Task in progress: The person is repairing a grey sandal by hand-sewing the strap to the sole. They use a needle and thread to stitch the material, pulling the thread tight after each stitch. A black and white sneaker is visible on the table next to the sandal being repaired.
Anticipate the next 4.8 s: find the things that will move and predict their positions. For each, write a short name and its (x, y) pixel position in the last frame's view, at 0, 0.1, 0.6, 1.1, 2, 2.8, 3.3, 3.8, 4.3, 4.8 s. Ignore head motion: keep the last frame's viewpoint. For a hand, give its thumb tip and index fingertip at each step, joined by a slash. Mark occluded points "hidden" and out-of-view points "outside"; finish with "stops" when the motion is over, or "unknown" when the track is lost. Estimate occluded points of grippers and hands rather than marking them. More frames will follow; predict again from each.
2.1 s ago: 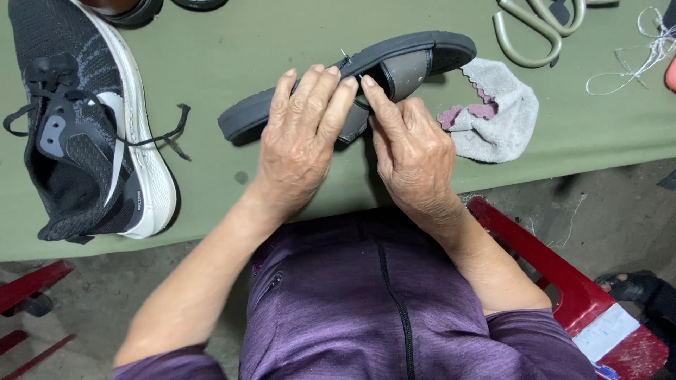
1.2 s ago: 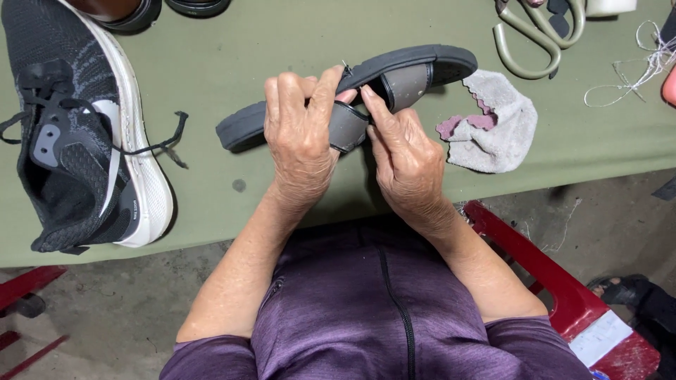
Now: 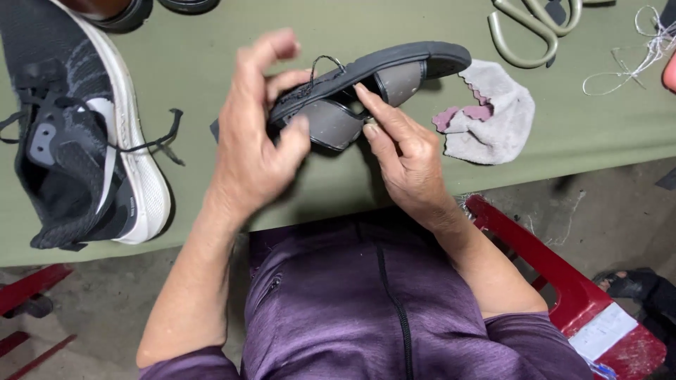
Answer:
black sewing thread: (323, 59) (324, 60) (335, 67) (340, 68) (338, 75) (338, 73) hidden hidden hidden hidden
left hand: (290, 122)/(299, 44) (296, 84)/(291, 16) (335, 63)/(324, 71) (321, 69)/(329, 79) (313, 86)/(309, 112) (310, 87)/(333, 70) (291, 142)/(335, 77) (348, 87)/(341, 80) (346, 90)/(342, 85) (338, 87)/(347, 94)

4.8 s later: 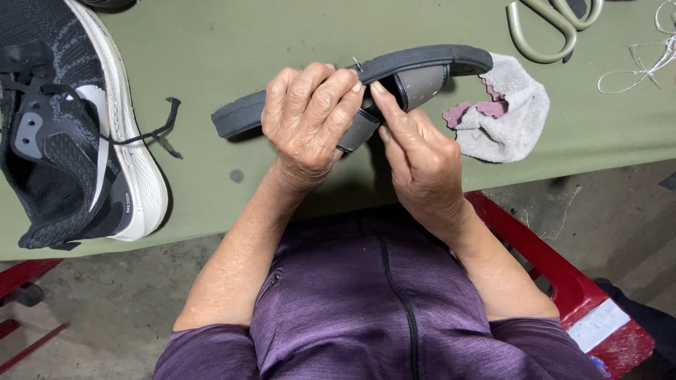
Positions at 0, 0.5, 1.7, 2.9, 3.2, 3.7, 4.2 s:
grey sandal with black sole: (362, 90) (363, 89) (365, 83) (366, 87) (364, 84) (365, 83) (362, 75)
left hand: (349, 82)/(358, 89) (349, 84)/(358, 90) (360, 81)/(354, 81) (344, 86)/(357, 83) (351, 102)/(354, 88) (358, 84)/(351, 77) (342, 81)/(351, 69)

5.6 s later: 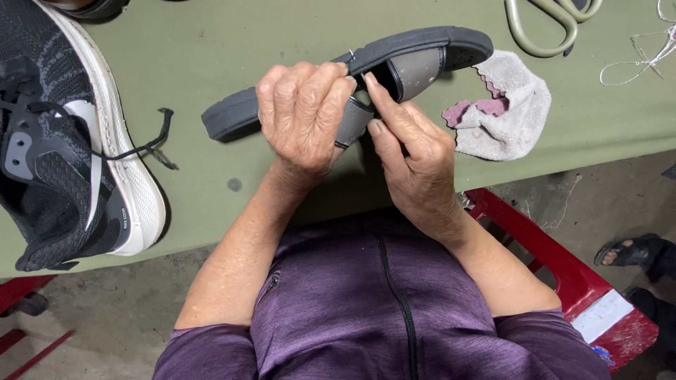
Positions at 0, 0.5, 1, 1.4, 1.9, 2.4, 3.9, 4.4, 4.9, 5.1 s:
left hand: (339, 89)/(348, 79) (341, 89)/(350, 81) (340, 85)/(349, 84) (338, 86)/(349, 83) (339, 81)/(348, 83) (337, 82)/(348, 85) (343, 81)/(330, 76) (338, 73)/(331, 64) (340, 69)/(330, 57) (338, 69)/(329, 57)
right hand: (376, 120)/(374, 80) (390, 107)/(372, 75) (393, 121)/(375, 80) (391, 124)/(376, 84) (382, 118)/(377, 76) (388, 115)/(374, 80) (380, 126)/(366, 76) (381, 123)/(368, 76) stops

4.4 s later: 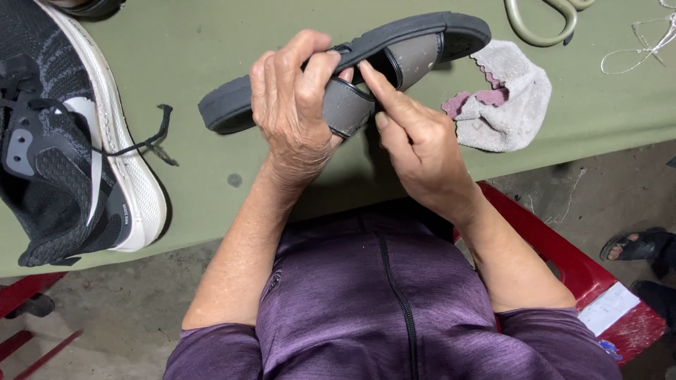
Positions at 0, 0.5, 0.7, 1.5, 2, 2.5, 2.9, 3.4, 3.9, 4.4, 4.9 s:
grey sandal with black sole: (353, 72) (353, 68) (350, 68) (349, 65) (350, 66) (350, 68) (349, 64) (349, 62) (348, 70) (355, 88) (356, 85)
metal stitching awl: (378, 106) (378, 103) (377, 98) (376, 96) (374, 103) (377, 98) (373, 102) (379, 95) (372, 86) (372, 99) (371, 96)
black sewing thread: (341, 49) (341, 49) (341, 49) (341, 49) (341, 49) (341, 49) (341, 49) (341, 49) (341, 49) (339, 70) (351, 61)
left hand: (336, 65)/(328, 55) (338, 61)/(327, 49) (336, 60)/(326, 49) (332, 60)/(325, 50) (336, 57)/(324, 37) (333, 63)/(324, 48) (336, 56)/(322, 41) (331, 52)/(322, 50) (334, 73)/(315, 39) (332, 77)/(333, 58) (322, 40)/(327, 53)
right hand: (380, 115)/(366, 68) (381, 113)/(367, 67) (381, 113)/(363, 64) (382, 112)/(363, 62) (394, 107)/(369, 61) (379, 116)/(364, 64) (385, 107)/(367, 63) (386, 109)/(367, 62) (384, 104)/(374, 70) (386, 127)/(380, 89) (386, 122)/(380, 91)

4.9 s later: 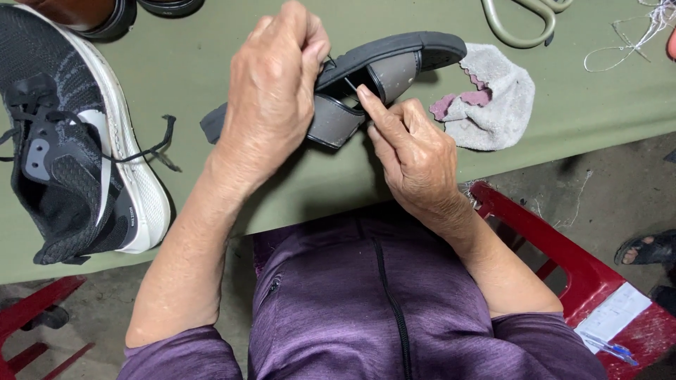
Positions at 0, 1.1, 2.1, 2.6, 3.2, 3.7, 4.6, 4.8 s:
grey sandal with black sole: (341, 87) (337, 80) (335, 76) (336, 76) (335, 68) (335, 66) (334, 63) (332, 62)
metal stitching awl: (358, 97) (362, 103) (361, 101) (359, 97) (358, 93) (359, 86) stops
black sewing thread: (328, 61) (312, 35) (311, 33) (311, 34) (312, 30) stops
left hand: (307, 46)/(311, 57) (326, 71)/(286, 34) (324, 64)/(282, 24) (324, 65)/(285, 29) (324, 55)/(296, 30) (323, 52)/(292, 27) (322, 48)/(303, 40) (317, 39)/(321, 30)
right hand: (374, 121)/(365, 92) (370, 120)/(354, 78) (367, 116)/(354, 75) (367, 116)/(353, 76) (362, 102)/(340, 54) (366, 100)/(341, 52) (374, 106)/(355, 63) (371, 105)/(357, 63)

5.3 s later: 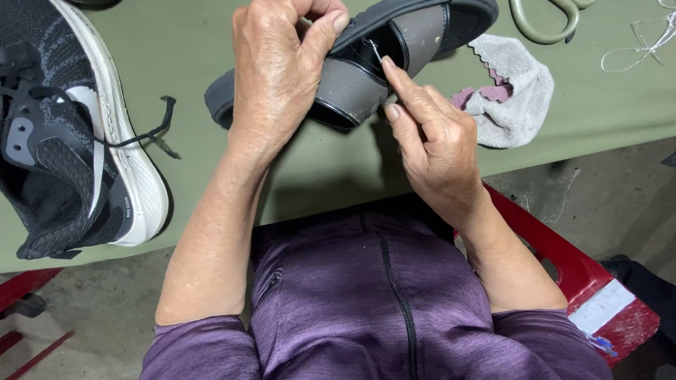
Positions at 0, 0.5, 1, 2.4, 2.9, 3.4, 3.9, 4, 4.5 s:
metal stitching awl: (384, 74) (394, 66) (411, 68) (387, 76) (390, 79) (388, 75) (393, 76) (393, 76) (503, 99)
black sewing thread: (368, 40) (374, 44) (401, 121) (373, 44) (373, 46) (371, 38) (377, 38) (377, 37) (409, 128)
left hand: (343, 11)/(346, 25) (344, 14)/(344, 26) (342, 23)/(339, 41) (347, 20)/(346, 29) (346, 21)/(344, 25) (345, 20)/(343, 29) (347, 17)/(342, 24) (346, 17)/(342, 23) (346, 15)/(335, 28)
right hand: (392, 105)/(390, 62) (406, 101)/(404, 62) (415, 119)/(418, 73) (395, 107)/(393, 75) (398, 111)/(396, 80) (393, 105)/(394, 73) (393, 102)/(398, 68) (394, 101)/(398, 67) (501, 88)/(502, 71)

